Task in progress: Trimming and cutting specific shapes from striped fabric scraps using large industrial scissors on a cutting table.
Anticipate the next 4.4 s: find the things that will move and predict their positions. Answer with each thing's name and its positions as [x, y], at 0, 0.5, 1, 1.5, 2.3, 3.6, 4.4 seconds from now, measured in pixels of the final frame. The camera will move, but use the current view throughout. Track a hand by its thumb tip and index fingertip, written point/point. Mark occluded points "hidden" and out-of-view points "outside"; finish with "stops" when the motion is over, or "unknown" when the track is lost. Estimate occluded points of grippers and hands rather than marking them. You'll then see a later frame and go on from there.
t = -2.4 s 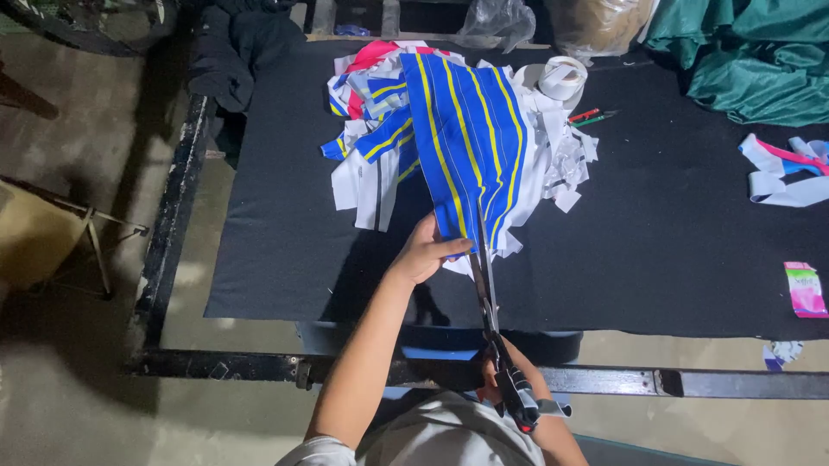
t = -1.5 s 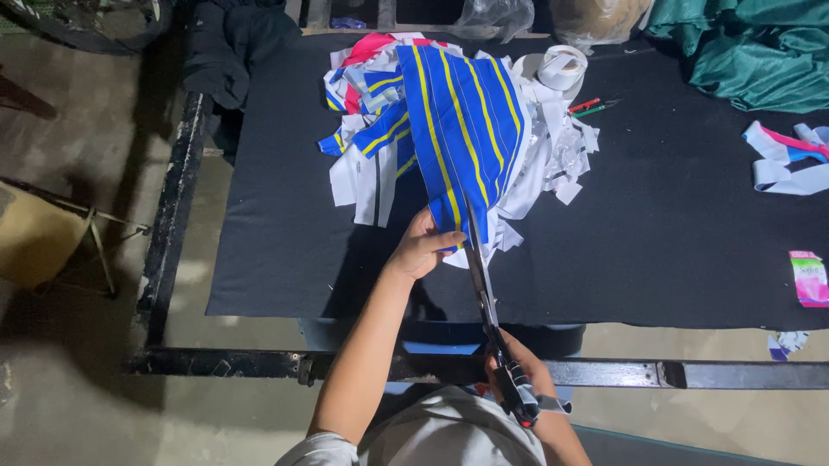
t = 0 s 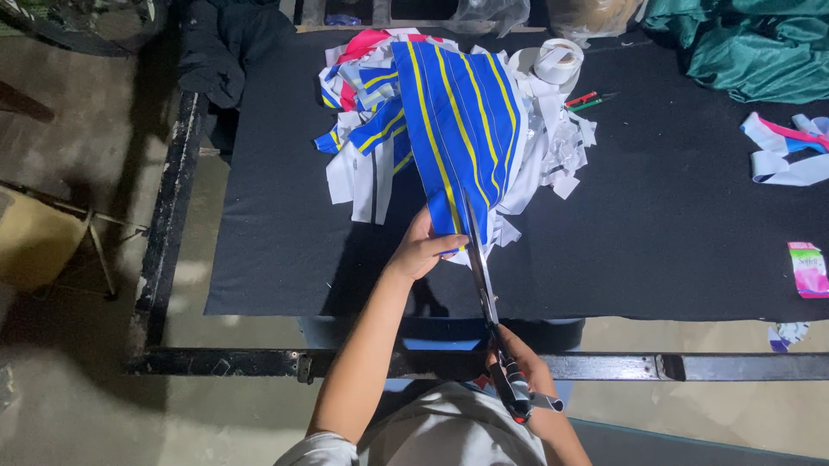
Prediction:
large industrial scissors: [491, 316] [491, 316] [490, 316] [491, 316] [492, 317] [490, 316] [575, 326]
right hand: [490, 356]/[484, 325] [492, 358]/[489, 325] [492, 361]/[496, 323] [492, 361]/[494, 325] [490, 360]/[489, 323] [488, 360]/[487, 323] [585, 333]/[577, 368]

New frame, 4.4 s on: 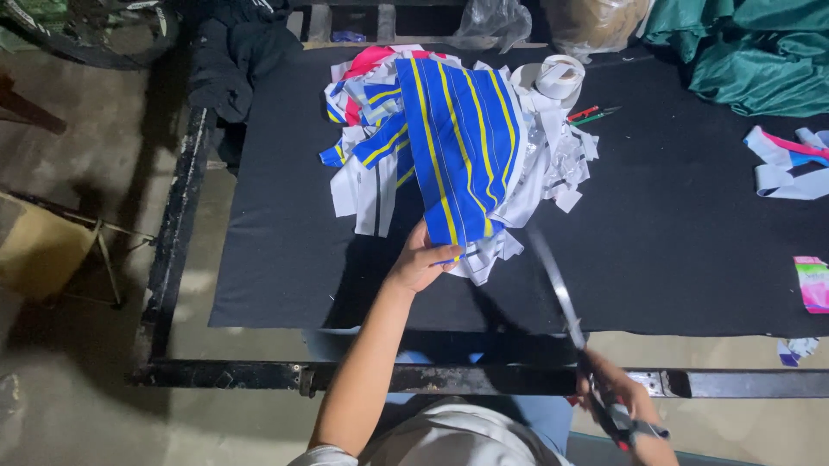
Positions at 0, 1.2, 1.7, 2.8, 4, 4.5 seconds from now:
large industrial scissors: [578, 339] [569, 277] [570, 280] [533, 335] [496, 333] [489, 317]
left hand: [459, 245]/[460, 206] [468, 222]/[460, 241] [462, 218]/[465, 215] [444, 210]/[442, 202] [444, 220]/[454, 206] [452, 223]/[460, 214]
right hand: [588, 347]/[581, 382] [567, 303]/[557, 315] [572, 294]/[558, 316] [547, 379]/[517, 348] [496, 379]/[489, 350] [489, 359]/[477, 331]

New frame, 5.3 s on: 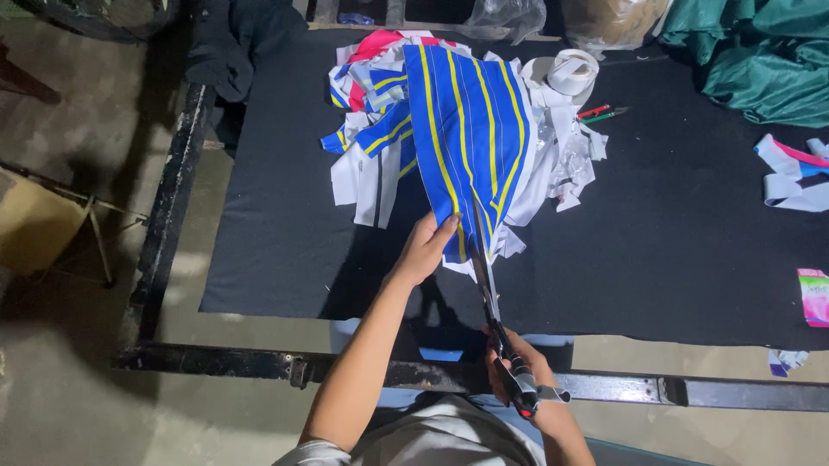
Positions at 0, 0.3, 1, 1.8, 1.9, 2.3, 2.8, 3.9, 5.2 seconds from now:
large industrial scissors: [492, 315] [491, 308] [483, 301] [487, 307] [485, 306] [486, 305] [484, 307] [486, 317] [470, 300]
left hand: [457, 220]/[464, 204] [457, 223]/[464, 202] [460, 222]/[465, 200] [464, 225]/[466, 202] [462, 225]/[466, 201] [463, 226]/[466, 201] [464, 224]/[465, 199] [442, 206]/[448, 203] [438, 208]/[439, 200]
right hand: [497, 357]/[478, 332] [492, 348]/[478, 331] [479, 338]/[469, 321] [483, 343]/[478, 320] [482, 343]/[479, 318] [482, 342]/[475, 321] [478, 343]/[468, 327] [490, 355]/[478, 351] [467, 345]/[471, 360]

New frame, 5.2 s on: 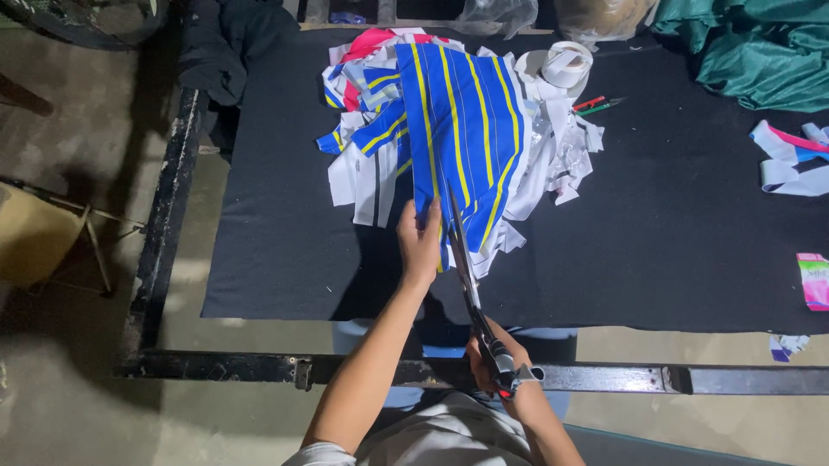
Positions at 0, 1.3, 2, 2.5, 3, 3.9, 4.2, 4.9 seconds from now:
left hand: [436, 204]/[436, 196] [442, 209]/[440, 196] [445, 213]/[442, 210] [447, 213]/[442, 206] [449, 214]/[446, 211] [452, 215]/[445, 207] [452, 217]/[446, 207] [445, 214]/[439, 202]
right hand: [470, 340]/[474, 355] [465, 317]/[459, 310] [464, 325]/[460, 296] [470, 323]/[461, 298] stops

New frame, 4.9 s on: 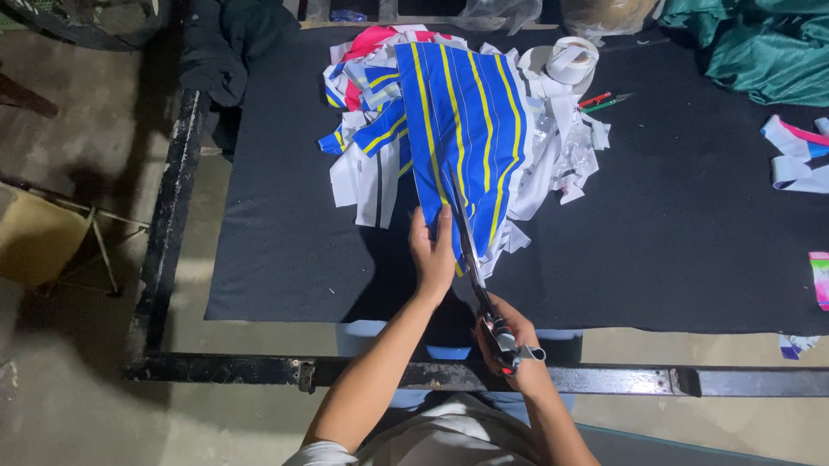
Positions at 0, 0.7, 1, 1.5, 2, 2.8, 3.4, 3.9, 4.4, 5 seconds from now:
large industrial scissors: [477, 283] [487, 328] [489, 327] [481, 314] [480, 305] [481, 294] [474, 275] stops
left hand: [448, 214]/[441, 202] [423, 199]/[426, 195] [430, 196]/[426, 193] [429, 199]/[427, 191] [436, 198]/[433, 192] [430, 201]/[429, 191] stops
right hand: [477, 322]/[470, 301] [506, 386]/[496, 374] [504, 379]/[494, 358] [484, 361]/[490, 370] [485, 344]/[466, 328] [484, 333]/[468, 308] [478, 317]/[470, 288] stops

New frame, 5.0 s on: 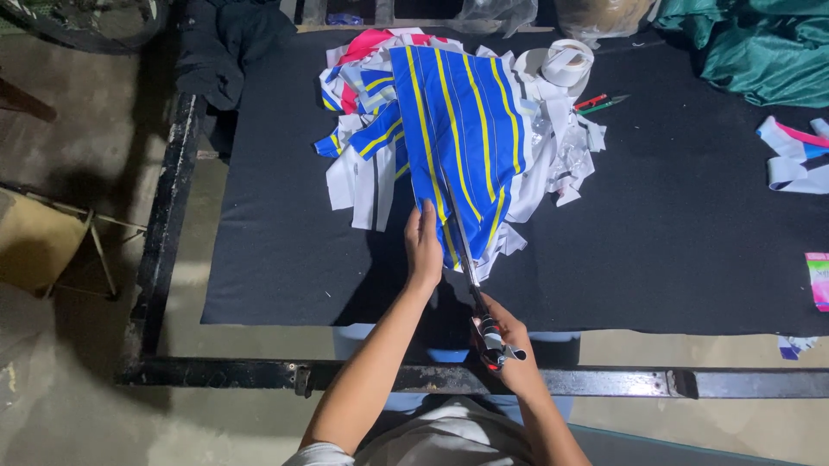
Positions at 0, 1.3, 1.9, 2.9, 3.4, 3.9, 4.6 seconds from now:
large industrial scissors: [471, 278] [476, 285] [618, 259] [617, 244] stops
large blue fabric piece with yellow stripes: [461, 144] [461, 146] [461, 148] [462, 156] [464, 184] [499, 233] [549, 5]
left hand: [428, 208]/[430, 193] [427, 206]/[430, 192] [425, 197]/[410, 192] [450, 213]/[457, 209] [465, 221]/[459, 230] [465, 248]/[457, 268] [470, 9]/outside
right hand: [473, 322]/[471, 292] [475, 333]/[471, 297] [590, 299]/[622, 269] [481, 233]/[485, 218] [498, 237]/[499, 232] [544, 253]/[548, 259] [609, 22]/outside

